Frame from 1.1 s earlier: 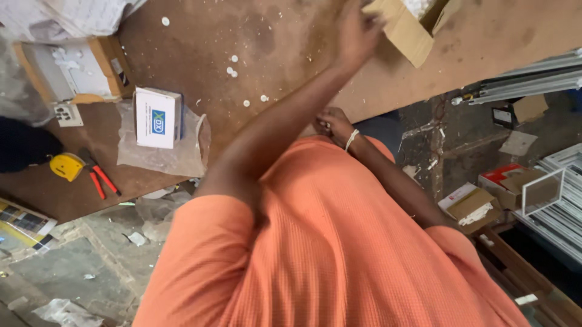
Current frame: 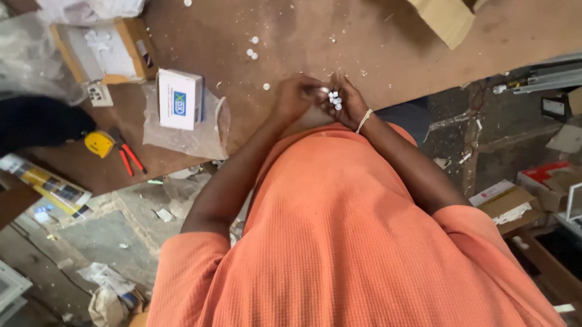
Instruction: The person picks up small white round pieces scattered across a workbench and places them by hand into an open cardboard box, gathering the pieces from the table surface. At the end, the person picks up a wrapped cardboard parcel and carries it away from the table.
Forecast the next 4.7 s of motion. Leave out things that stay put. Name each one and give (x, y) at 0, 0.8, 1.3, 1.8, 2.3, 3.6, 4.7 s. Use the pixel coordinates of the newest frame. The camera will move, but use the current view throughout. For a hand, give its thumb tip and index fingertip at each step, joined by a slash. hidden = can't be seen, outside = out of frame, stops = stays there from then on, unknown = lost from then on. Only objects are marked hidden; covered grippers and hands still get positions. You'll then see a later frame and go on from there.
handful of small white round pieces: (335, 99) (335, 107) (326, 112) (329, 111) (328, 110) (404, 82) (192, 77)
small white round piece: (266, 86) (296, 90) hidden hidden hidden hidden hidden
small white round piece: (255, 40) (255, 40) (255, 40) (254, 48) (253, 57) hidden hidden
left hand: (323, 93)/(321, 82) (299, 94)/(296, 79) (285, 85)/(282, 70) (257, 45)/(260, 32) (259, 53)/(260, 46) (345, 89)/(343, 83) (171, 46)/(182, 57)
right hand: (342, 68)/(323, 80) (322, 85)/(324, 100) (309, 99)/(313, 115) (310, 97)/(314, 114) (308, 95)/(312, 113) (403, 63)/(387, 71) (291, 102)/(287, 99)

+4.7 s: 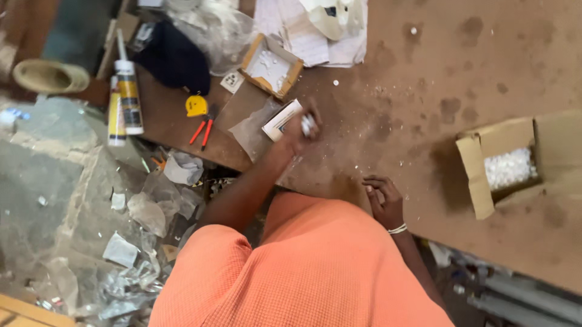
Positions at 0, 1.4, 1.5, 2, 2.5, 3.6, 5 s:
cardboard box with flaps: (509, 165) (509, 165) (509, 165) (506, 164) (426, 189) (414, 184) (285, 279)
left hand: (314, 102)/(315, 112) (319, 118)/(312, 116) (328, 133)/(323, 131) (360, 179)/(355, 175) (387, 186)/(369, 179) (403, 152)/(388, 148) (273, 242)/(270, 235)
right hand: (368, 185)/(366, 181) (502, 216)/(498, 223) (516, 210)/(506, 218) (505, 179)/(533, 186) (441, 200)/(469, 185) (429, 193)/(451, 190) (298, 281)/(298, 255)

